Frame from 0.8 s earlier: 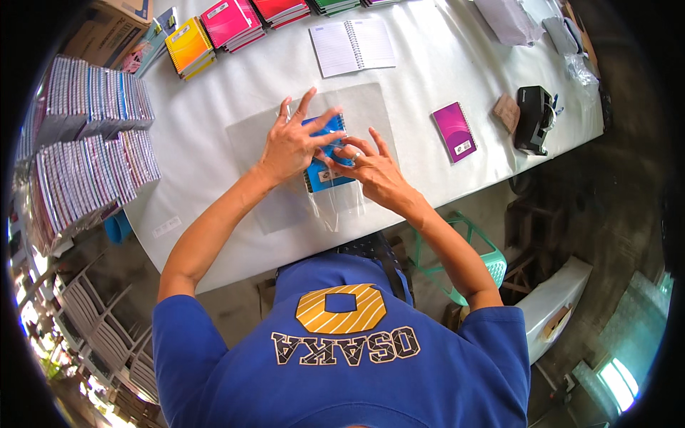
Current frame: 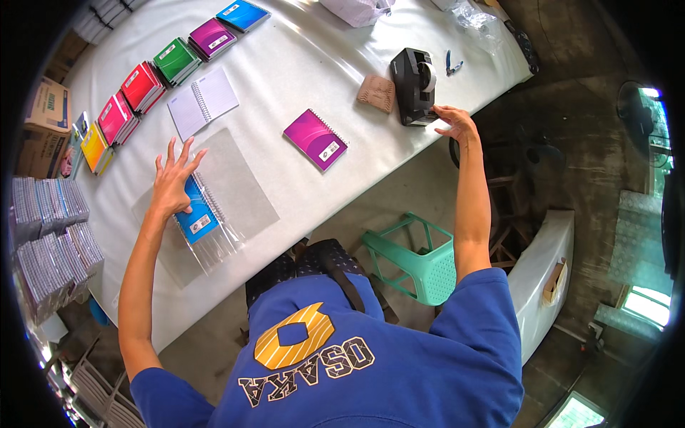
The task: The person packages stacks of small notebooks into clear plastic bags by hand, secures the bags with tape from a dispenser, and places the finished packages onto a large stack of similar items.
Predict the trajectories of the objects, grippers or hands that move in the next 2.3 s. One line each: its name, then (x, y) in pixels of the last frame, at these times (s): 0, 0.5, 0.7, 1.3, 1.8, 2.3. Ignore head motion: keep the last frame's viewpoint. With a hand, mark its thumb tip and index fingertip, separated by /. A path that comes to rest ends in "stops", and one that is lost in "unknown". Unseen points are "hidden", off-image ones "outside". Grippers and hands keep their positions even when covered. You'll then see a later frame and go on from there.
right hand: (436, 106)/(433, 106) (444, 147)/(448, 148) (446, 130)/(446, 134) (433, 119)/(432, 124) (433, 121)/(428, 127) (428, 116)/(428, 127)

